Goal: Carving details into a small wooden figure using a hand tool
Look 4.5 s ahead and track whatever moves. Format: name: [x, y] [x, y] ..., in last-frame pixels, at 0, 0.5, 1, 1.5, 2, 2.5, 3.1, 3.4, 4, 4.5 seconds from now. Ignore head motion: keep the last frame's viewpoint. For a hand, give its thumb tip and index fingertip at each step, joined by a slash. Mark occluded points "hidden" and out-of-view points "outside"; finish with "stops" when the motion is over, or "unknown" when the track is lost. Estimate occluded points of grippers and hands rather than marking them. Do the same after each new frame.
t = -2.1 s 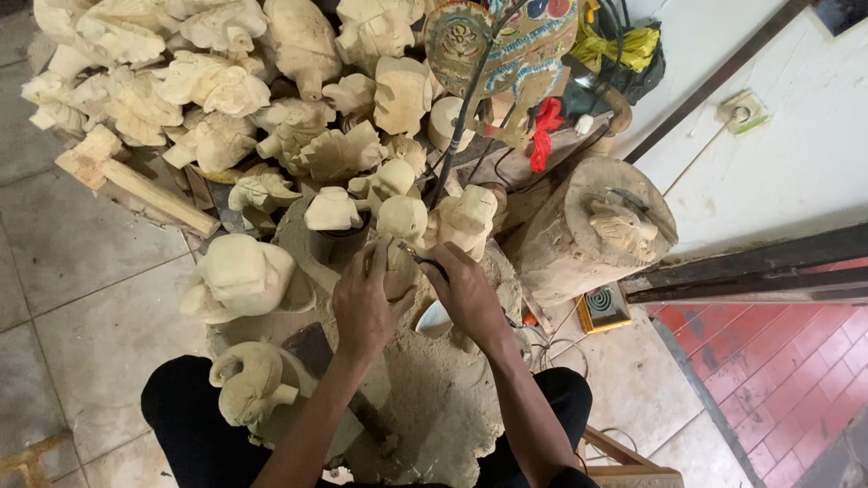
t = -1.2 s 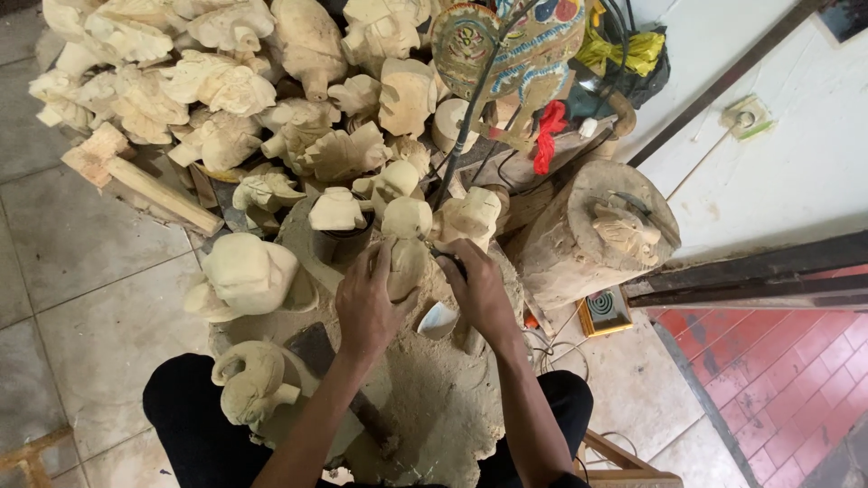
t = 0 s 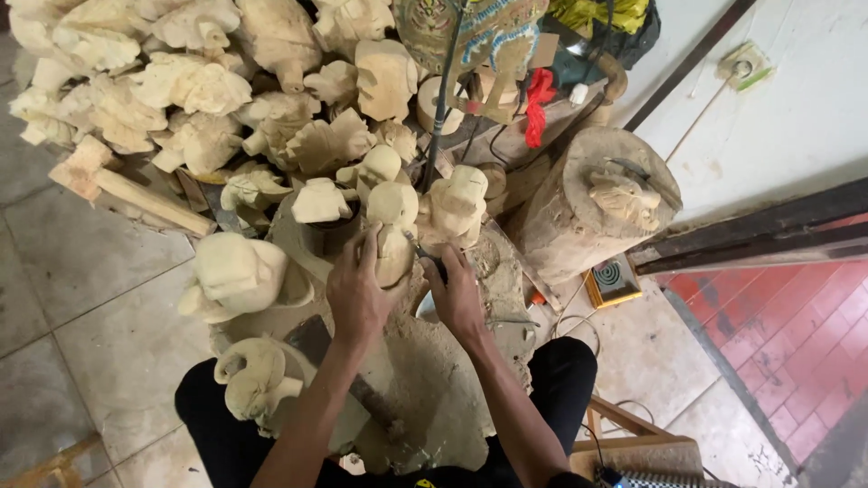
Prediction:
right hand: [417, 261]/[424, 268] [419, 264]/[424, 264] [420, 267]/[424, 265] [416, 263]/[422, 263] [419, 260]/[432, 261] [418, 256]/[415, 255] [408, 261]/[408, 251] [410, 264]/[409, 259] [409, 260]/[410, 253] [413, 256]/[419, 251]

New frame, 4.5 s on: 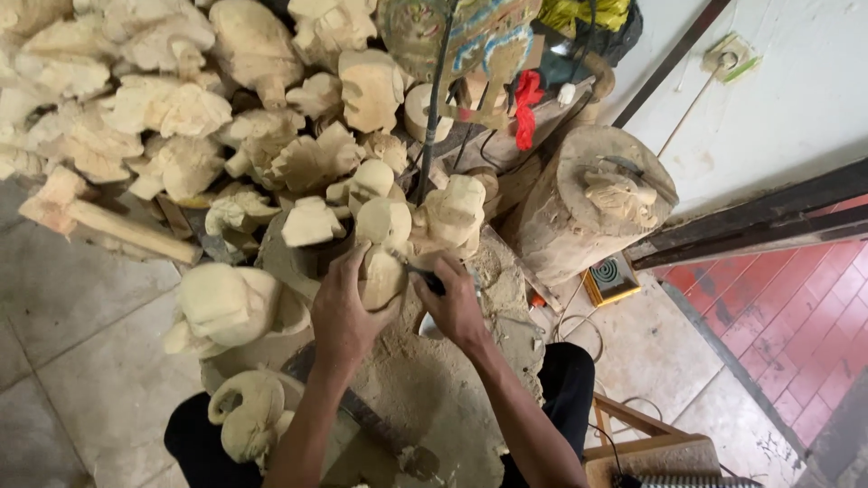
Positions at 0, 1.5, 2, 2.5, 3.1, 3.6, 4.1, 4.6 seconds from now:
corded rotary carving tool: [433, 282] [437, 283] [438, 279] [437, 281] [435, 283] [441, 285] [450, 281] [448, 280]
right hand: [411, 278]/[417, 272] [410, 281]/[413, 272] [412, 276]/[414, 268] [413, 274]/[414, 268] [412, 278]/[412, 271] [419, 278]/[420, 272] stops

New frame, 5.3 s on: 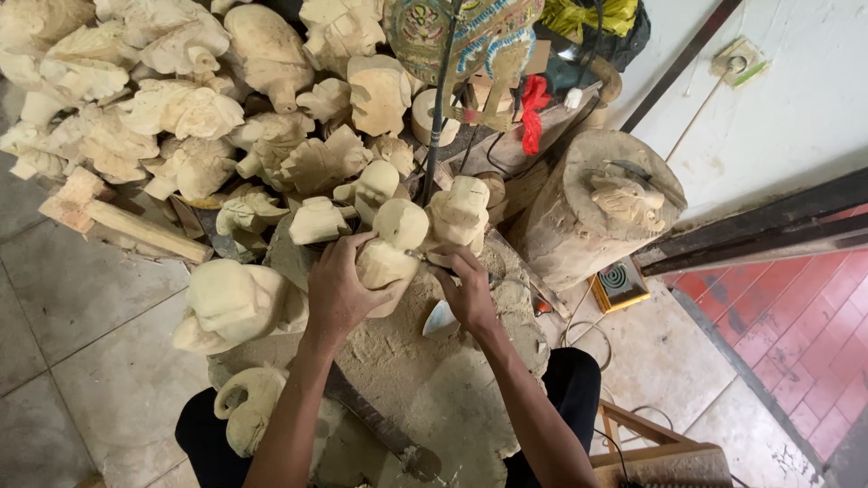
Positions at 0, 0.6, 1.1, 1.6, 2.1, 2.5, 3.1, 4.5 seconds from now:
left hand: [399, 282]/[371, 233] [405, 281]/[375, 233] [410, 280]/[378, 232] [408, 277]/[371, 231] [406, 278]/[372, 231] [400, 283]/[368, 234] [398, 283]/[369, 233] [418, 288]/[380, 243]

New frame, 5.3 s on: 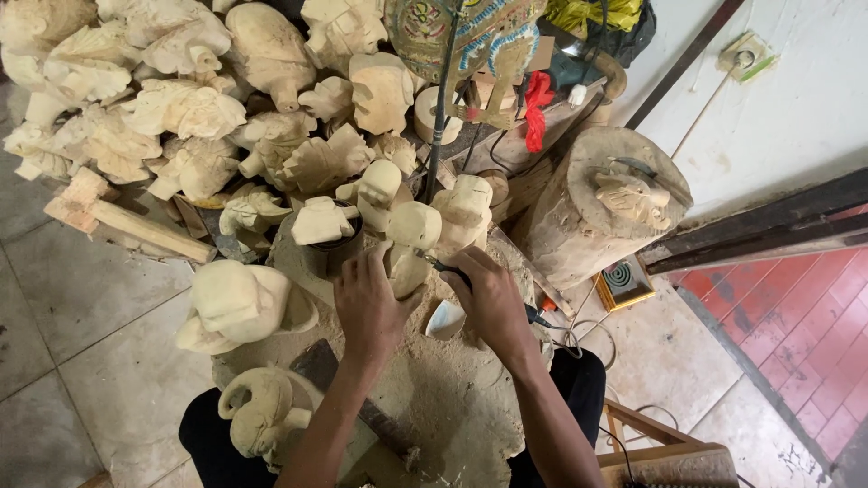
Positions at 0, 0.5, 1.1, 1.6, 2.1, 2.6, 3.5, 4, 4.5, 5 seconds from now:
small pale wooden bust figure: [411, 251] [410, 255] [409, 256] [403, 255] [392, 279] [387, 280] [394, 280] stops
corded rotary carving tool: [479, 289] [470, 287] [466, 287] [465, 281] [466, 282] [454, 292] [453, 282] [451, 284] [453, 287] [456, 291]
left hand: [422, 293]/[387, 243] [426, 296]/[388, 250] [423, 292]/[389, 247] [415, 298]/[382, 245] [401, 299]/[362, 256] [388, 294]/[352, 260] [416, 338]/[367, 253] [423, 327]/[372, 249] [421, 340]/[374, 251] [419, 337]/[374, 252]
right hand: [437, 274]/[442, 270] [430, 273]/[429, 269] [426, 276]/[423, 272] [444, 278]/[445, 266] [446, 281]/[448, 267] [430, 282]/[431, 274] [433, 277]/[433, 267] [432, 275]/[432, 263] [430, 276]/[433, 265] [430, 284]/[435, 275]

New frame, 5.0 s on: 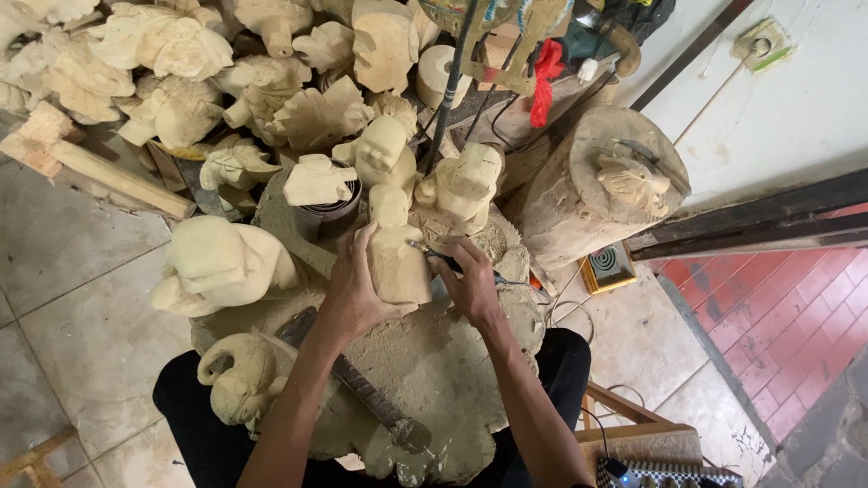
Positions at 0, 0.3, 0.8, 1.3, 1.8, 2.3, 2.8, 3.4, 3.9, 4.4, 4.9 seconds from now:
corded rotary carving tool: [457, 266] [455, 269] [463, 260] [460, 267] [466, 266] [466, 264] [469, 265] [472, 251] [473, 262] [460, 260] [461, 270]
right hand: [430, 257]/[436, 248] [429, 262]/[430, 253] [436, 246]/[439, 237] [435, 258]/[437, 249] [438, 260]/[441, 248] [437, 254]/[439, 243] [441, 258]/[442, 247] [438, 245]/[449, 242] [437, 260]/[442, 251] [422, 253]/[426, 246] [418, 265]/[419, 264]

